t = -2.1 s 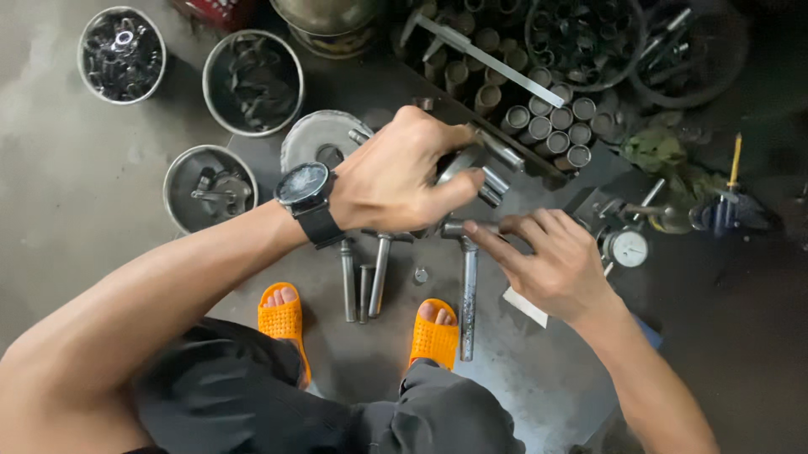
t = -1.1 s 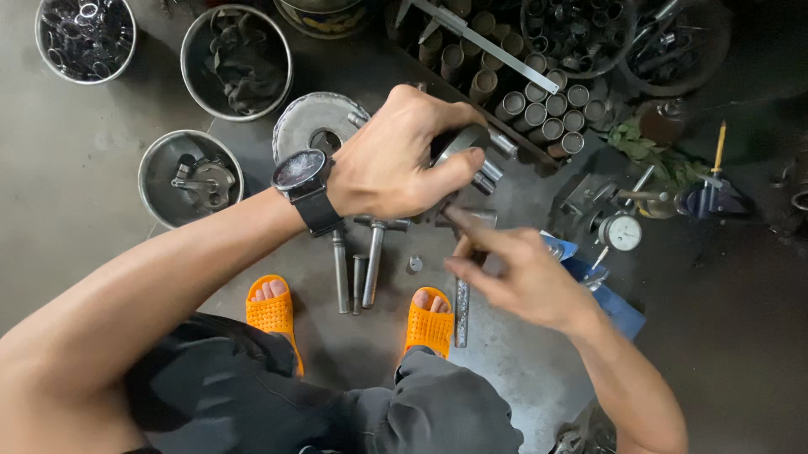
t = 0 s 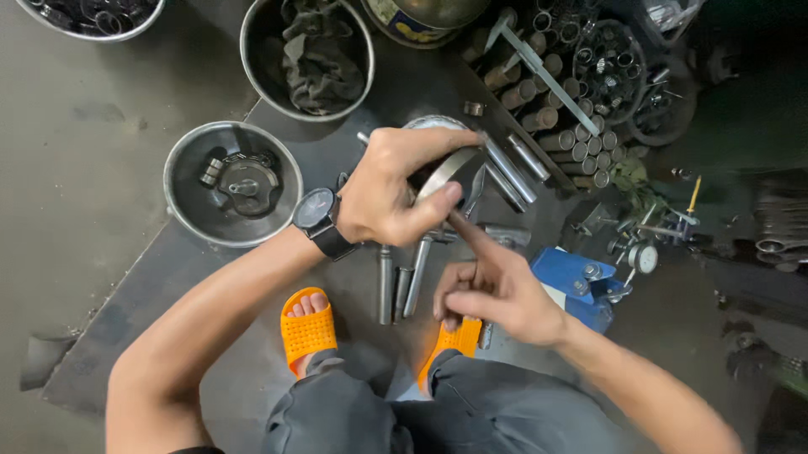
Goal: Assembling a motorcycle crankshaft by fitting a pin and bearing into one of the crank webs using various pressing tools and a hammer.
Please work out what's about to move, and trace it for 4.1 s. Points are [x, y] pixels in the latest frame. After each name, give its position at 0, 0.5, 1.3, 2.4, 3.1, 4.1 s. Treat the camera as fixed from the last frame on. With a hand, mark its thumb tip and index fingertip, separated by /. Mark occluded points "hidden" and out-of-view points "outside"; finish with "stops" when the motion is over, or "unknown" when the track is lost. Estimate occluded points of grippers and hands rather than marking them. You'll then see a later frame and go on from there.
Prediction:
steel crank web with shaft: [444, 180] [436, 195] [434, 234] [437, 166] stops
short steel crank pin: [454, 275] [454, 275] [454, 275] [454, 275] [454, 275] [475, 284]
left hand: [458, 189]/[483, 148] [432, 196]/[469, 152] [411, 172]/[475, 199] [443, 213]/[430, 156] [452, 211]/[442, 146] [465, 299]/[464, 262]
right hand: [455, 299]/[444, 216] [456, 288]/[440, 230] [512, 283]/[502, 226] [427, 209]/[459, 155] [447, 240]/[445, 200] [469, 294]/[482, 278]

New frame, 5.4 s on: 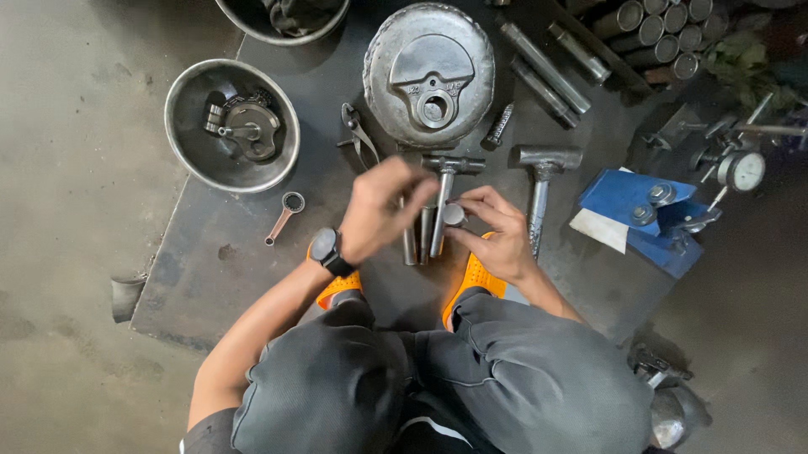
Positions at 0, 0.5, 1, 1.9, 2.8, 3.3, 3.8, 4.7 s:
short steel crank pin: [454, 216] [474, 219] [473, 131] [438, 102] [436, 91] [436, 93] [435, 92] [438, 100]
left hand: [438, 186]/[429, 190] [442, 139]/[427, 31] [450, 137]/[428, 34] [429, 113]/[436, 110] [424, 109]/[428, 93] [426, 112]/[428, 95] [425, 109]/[427, 95] [428, 115]/[435, 91]
right hand: [447, 230]/[454, 209] [469, 238]/[471, 214] [460, 158]/[474, 124] [442, 124]/[454, 110] [439, 114]/[455, 95] [438, 118]/[456, 96] stops

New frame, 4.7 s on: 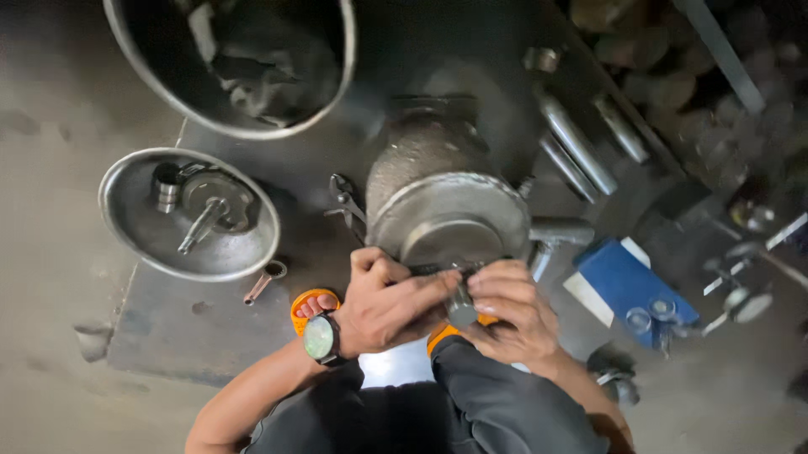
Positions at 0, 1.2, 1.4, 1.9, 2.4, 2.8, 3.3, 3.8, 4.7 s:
short steel crank pin: [460, 303] [463, 302] [455, 303] [459, 304] [462, 304] [462, 304] [462, 304] [462, 304] [507, 285]
large steel hammer: [552, 243] [551, 400] [529, 354] [514, 323] [643, 311] [532, 288] [529, 286] [527, 282] [606, 339]
left hand: [445, 313]/[457, 287] [456, 314]/[450, 300] [460, 316]/[452, 299] [463, 323]/[476, 317] [467, 315]/[436, 269] [462, 316]/[418, 258] [459, 318]/[417, 263] [457, 307]/[461, 247] [507, 291]/[510, 265]
right hand: [458, 331]/[479, 313] [540, 450]/[545, 414] [525, 398]/[534, 389] [517, 359]/[520, 345] [628, 316]/[631, 300] [528, 296]/[513, 313] [529, 292]/[511, 311] [528, 288]/[517, 305] [595, 389]/[579, 375]

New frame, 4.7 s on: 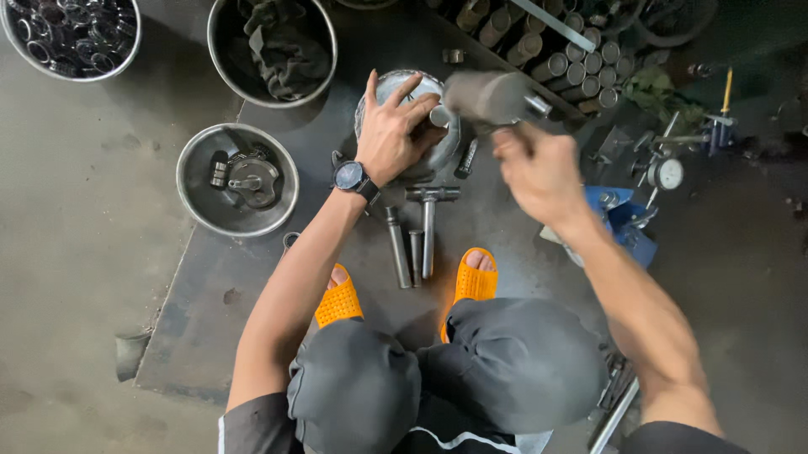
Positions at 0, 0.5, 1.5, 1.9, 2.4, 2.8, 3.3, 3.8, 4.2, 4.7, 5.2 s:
large steel hammer: [497, 111] [517, 130] [642, 167] [684, 225] [534, 187] [512, 218] [498, 218] [506, 218] stops
olive-grey rag: [288, 50] [288, 50] [288, 50] [288, 50] [288, 50] [288, 50] [288, 50] [251, 6] [405, 3] [590, 143] [480, 228]
left hand: [446, 135]/[441, 113] [441, 134]/[434, 117] [446, 137]/[437, 118] [444, 138]/[438, 117] [449, 141]/[441, 120] [448, 143]/[440, 113] [359, 87]/[342, 53] [279, 52]/[248, 16] [282, 4]/outside [313, 64]/[276, 15] [440, 248]/[450, 231]
right hand: [502, 141]/[501, 159] [526, 157]/[532, 184] [631, 170]/[629, 188] [723, 138]/[711, 149] [530, 190]/[521, 220] [509, 237]/[521, 236] [507, 239]/[516, 230] [556, 193]/[552, 188] [458, 55]/[409, 28] [488, 170]/[485, 148] [501, 227]/[502, 220]

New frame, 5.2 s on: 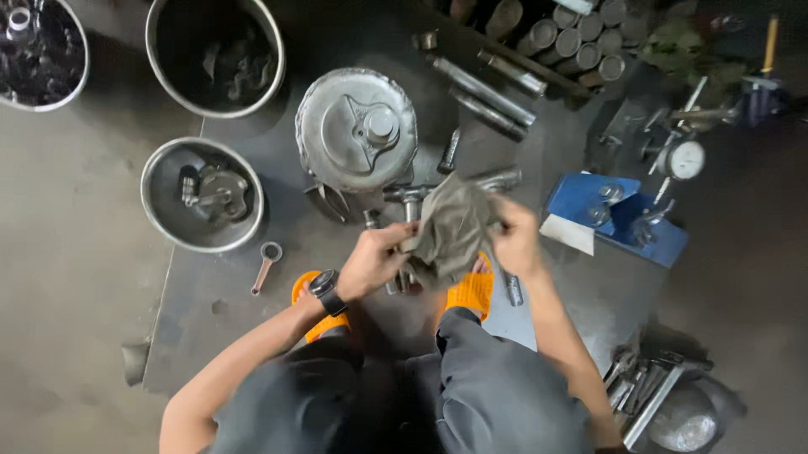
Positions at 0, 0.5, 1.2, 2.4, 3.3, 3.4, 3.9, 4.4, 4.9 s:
steel crank web with shaft: [360, 131] [360, 131] [360, 131] [361, 131] [360, 234] [370, 212] [326, 195] [308, 192] [278, 124]
short steel crank pin: [380, 124] [380, 124] [380, 124] hidden hidden hidden [365, 177] [343, 168] [296, 106]
olive-grey rag: [452, 230] [414, 229] [413, 227] [400, 115] [416, 181] [409, 170] [429, 234] [409, 194] [499, 224]
left hand: [408, 255]/[417, 236] [390, 268]/[372, 237] [365, 240]/[363, 207] [321, 221]/[325, 208] [370, 255]/[378, 239] [392, 246]/[368, 195] [292, 219]/[328, 150] [274, 184]/[304, 157] [221, 115]/[258, 68]
right hand: [479, 226]/[480, 219] [438, 254]/[452, 224] [482, 208]/[488, 200] [376, 149]/[409, 134] [390, 236]/[418, 237] [377, 189]/[410, 198] [419, 204]/[424, 184] [361, 255]/[388, 238] [512, 234]/[514, 237]

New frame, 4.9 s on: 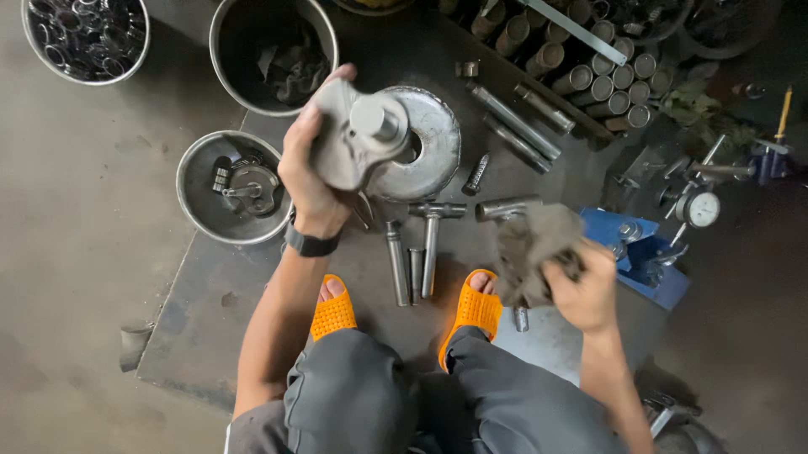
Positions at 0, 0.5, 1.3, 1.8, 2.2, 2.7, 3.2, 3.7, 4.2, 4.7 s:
steel crank web with shaft: [353, 134] [409, 146] [413, 136] [409, 142] stops
short steel crank pin: [372, 120] [444, 141] [428, 139] stops
olive-grey rag: [537, 252] [516, 268] [493, 246] [514, 225] [505, 228] [486, 207] [518, 203] [528, 234] [527, 236] [551, 145]
copper-coloured connecting rod: [282, 265] [282, 265] [282, 265] [274, 266] [286, 264] [445, 212] [430, 188] [418, 140] [411, 152] [501, 182]
left hand: [312, 119]/[346, 81] [408, 135]/[408, 103] [404, 130]/[395, 112] [288, 287]/[286, 273] [288, 274]/[291, 267] [442, 225]/[452, 207] [435, 199]/[446, 179] [414, 149]/[434, 138] [421, 159]/[422, 139] [508, 207]/[483, 216]
right hand: [544, 263]/[546, 266] [539, 263]/[540, 284] [518, 240]/[509, 256] [500, 273]/[502, 263] [486, 298]/[489, 261] [455, 256]/[492, 212] [551, 176]/[550, 192] [556, 217]/[553, 256] [543, 233]/[544, 246] [530, 167]/[552, 184]

